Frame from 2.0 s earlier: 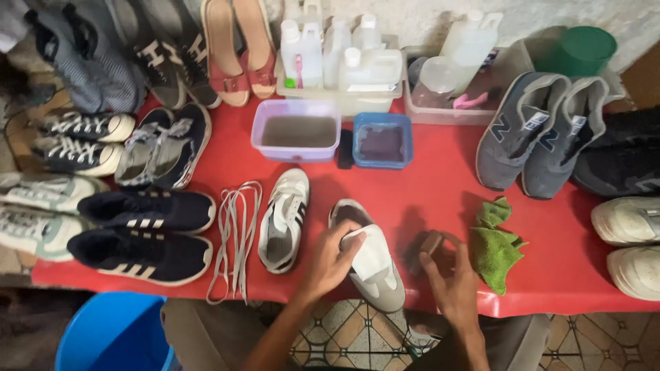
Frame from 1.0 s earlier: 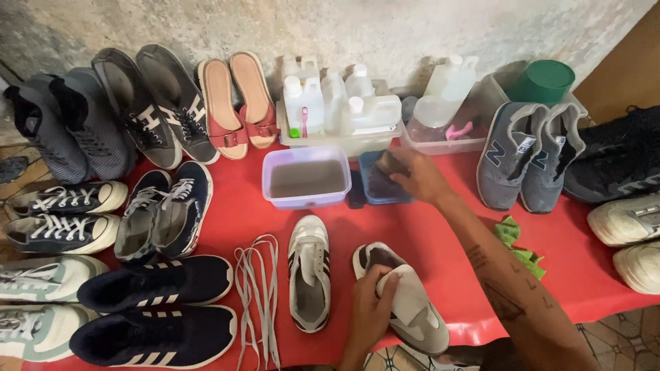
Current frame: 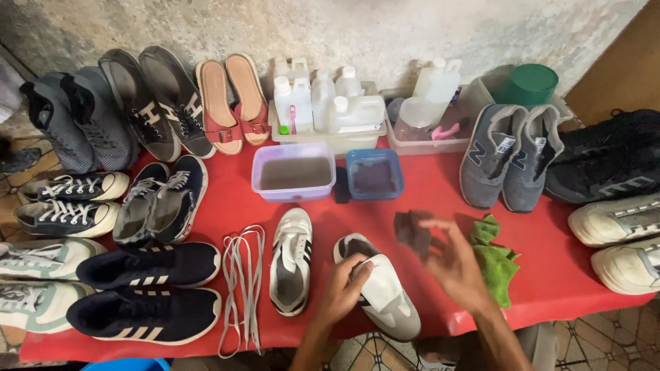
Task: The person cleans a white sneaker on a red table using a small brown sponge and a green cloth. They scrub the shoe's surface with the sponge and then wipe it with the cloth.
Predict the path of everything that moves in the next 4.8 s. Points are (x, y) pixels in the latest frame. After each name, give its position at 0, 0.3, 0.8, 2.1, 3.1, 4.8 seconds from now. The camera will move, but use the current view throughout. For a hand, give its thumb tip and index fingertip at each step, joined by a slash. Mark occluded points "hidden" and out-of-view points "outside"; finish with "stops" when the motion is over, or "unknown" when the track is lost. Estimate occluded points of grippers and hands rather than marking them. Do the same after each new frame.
small brown sponge: (412, 231) (415, 273) (401, 292) (413, 293) (397, 299) (382, 293)
left hand: (371, 264)/(370, 274) (376, 264)/(372, 279) (377, 261)/(379, 272) (371, 275)/(367, 270) (369, 276)/(366, 273) (367, 276)/(386, 268)
right hand: (418, 259)/(421, 228) (424, 290)/(416, 282) (403, 313)/(405, 277) (403, 315)/(414, 288) (386, 328)/(393, 300) (385, 327)/(379, 301)

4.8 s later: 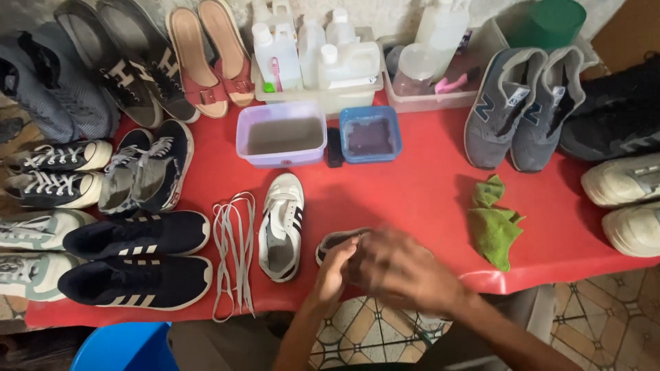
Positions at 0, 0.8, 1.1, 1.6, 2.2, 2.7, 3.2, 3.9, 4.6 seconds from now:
small brown sponge: (369, 262) (380, 243) (368, 269) (367, 268) (393, 246) (389, 247) (388, 247) (395, 254) (398, 254)
left hand: (355, 243)/(375, 235) (355, 246)/(373, 237) (355, 247)/(376, 239) (355, 247)/(375, 240) (354, 249)/(369, 240) (355, 248)/(373, 241) (355, 248)/(372, 237) (355, 249)/(375, 239) (354, 248)/(357, 240)
right hand: (372, 295)/(364, 270) (373, 269)/(375, 238) (377, 287)/(371, 277) (375, 284)/(366, 266) (379, 268)/(378, 248) (376, 266)/(376, 246) (376, 269)/(377, 241) (379, 277)/(382, 258) (382, 273)/(390, 248)

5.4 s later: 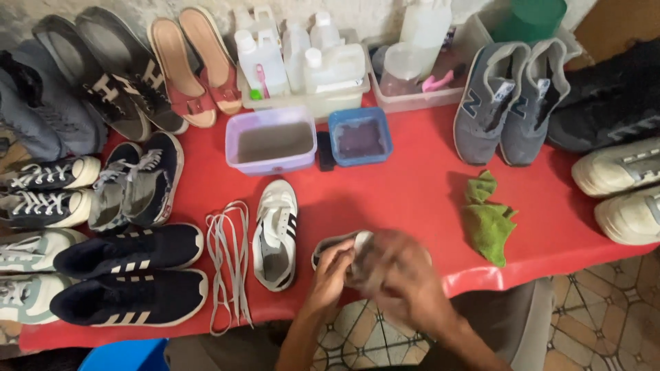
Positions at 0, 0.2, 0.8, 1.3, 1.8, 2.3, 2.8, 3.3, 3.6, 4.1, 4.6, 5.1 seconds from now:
small brown sponge: (372, 264) (370, 258) (362, 266) (371, 258) (368, 259) (360, 262) (370, 258) (375, 259) (384, 255) (392, 260) (388, 256) (393, 266)
left hand: (349, 253)/(353, 241) (350, 250)/(358, 240) (347, 252)/(371, 240) (346, 252)/(368, 240) (350, 250)/(372, 242) (342, 250)/(366, 238) (346, 252)/(366, 242) (351, 248)/(367, 240) (348, 250)/(362, 248) (351, 253)/(357, 245) stops
right hand: (366, 291)/(365, 268) (366, 282)/(365, 254) (364, 290)/(356, 261) (366, 283)/(362, 254) (365, 284)/(361, 256) (362, 284)/(357, 259) (367, 285)/(362, 259) (370, 289)/(363, 262) (374, 272)/(368, 258) (369, 279)/(369, 260) (368, 281)/(371, 252) (381, 278)/(378, 252)

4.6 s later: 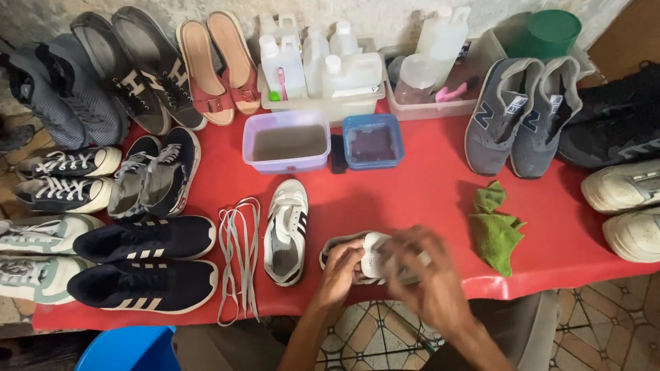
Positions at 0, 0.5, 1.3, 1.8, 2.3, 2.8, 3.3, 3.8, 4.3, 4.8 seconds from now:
small brown sponge: (400, 258) (404, 268) (380, 282) (381, 281) (390, 270) (389, 267) (393, 256) (386, 261) (387, 256) (391, 258)
left hand: (361, 253)/(367, 245) (361, 253)/(367, 245) (361, 253)/(365, 244) (369, 254)/(378, 249) (369, 253)/(381, 255) (370, 254)/(381, 252) (370, 252)/(383, 248) (363, 249)/(382, 255) (360, 248)/(384, 249) (356, 250)/(380, 242)
right hand: (379, 280)/(384, 253) (391, 279)/(391, 254) (377, 296)/(383, 287) (374, 302)/(380, 281) (378, 292)/(386, 262) (380, 293)/(389, 262) (386, 274)/(385, 250) (385, 290)/(376, 267) (384, 280)/(374, 266) (384, 284)/(377, 265)

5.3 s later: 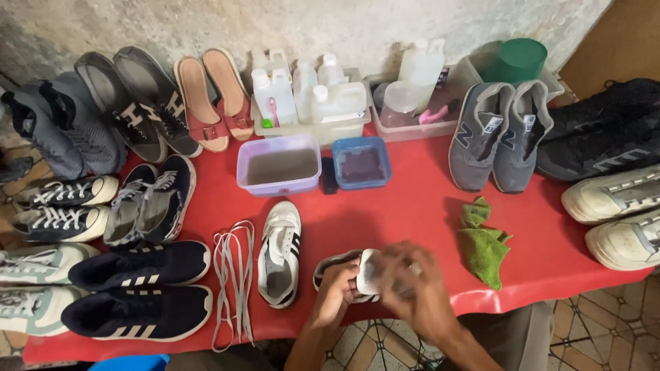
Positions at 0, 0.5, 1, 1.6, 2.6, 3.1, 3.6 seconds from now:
small brown sponge: (390, 271) (390, 272) (396, 270) (388, 276) (367, 284) (375, 284) (382, 289)
left hand: (359, 267)/(369, 264) (359, 270)/(361, 270) (358, 268)/(366, 264) (358, 267)/(364, 266) (346, 261)/(373, 252) (353, 265)/(366, 262) (362, 271)/(368, 272)
right hand: (375, 293)/(373, 259) (392, 278)/(386, 255) (394, 283)/(392, 257) (389, 292)/(382, 256) (388, 273)/(380, 248) (387, 284)/(378, 260) (395, 296)/(392, 270)

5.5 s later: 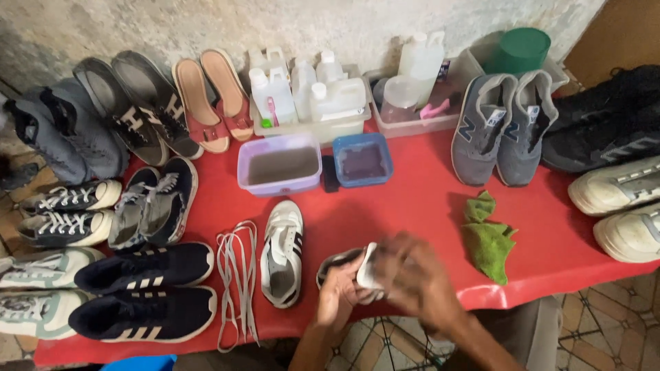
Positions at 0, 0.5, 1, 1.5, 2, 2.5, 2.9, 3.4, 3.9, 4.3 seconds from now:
small brown sponge: (387, 265) (377, 272) (380, 274) (389, 271) (398, 274) (399, 269) (376, 286) (374, 276) (413, 245) (414, 265)
left hand: (344, 263)/(370, 250) (346, 262)/(372, 250) (344, 265)/(371, 253) (343, 264)/(370, 252) (346, 269)/(369, 257) (348, 267)/(371, 256) (346, 265)/(372, 255) (346, 263)/(368, 248) (362, 268)/(373, 252) (373, 270)/(373, 255)
right hand: (376, 292)/(372, 267) (373, 298)/(363, 276) (371, 296)/(369, 274) (376, 293)/(382, 257) (394, 277)/(393, 260) (380, 290)/(389, 256) (383, 295)/(380, 261) (388, 283)/(380, 260) (405, 255)/(410, 226) (410, 275)/(418, 244)

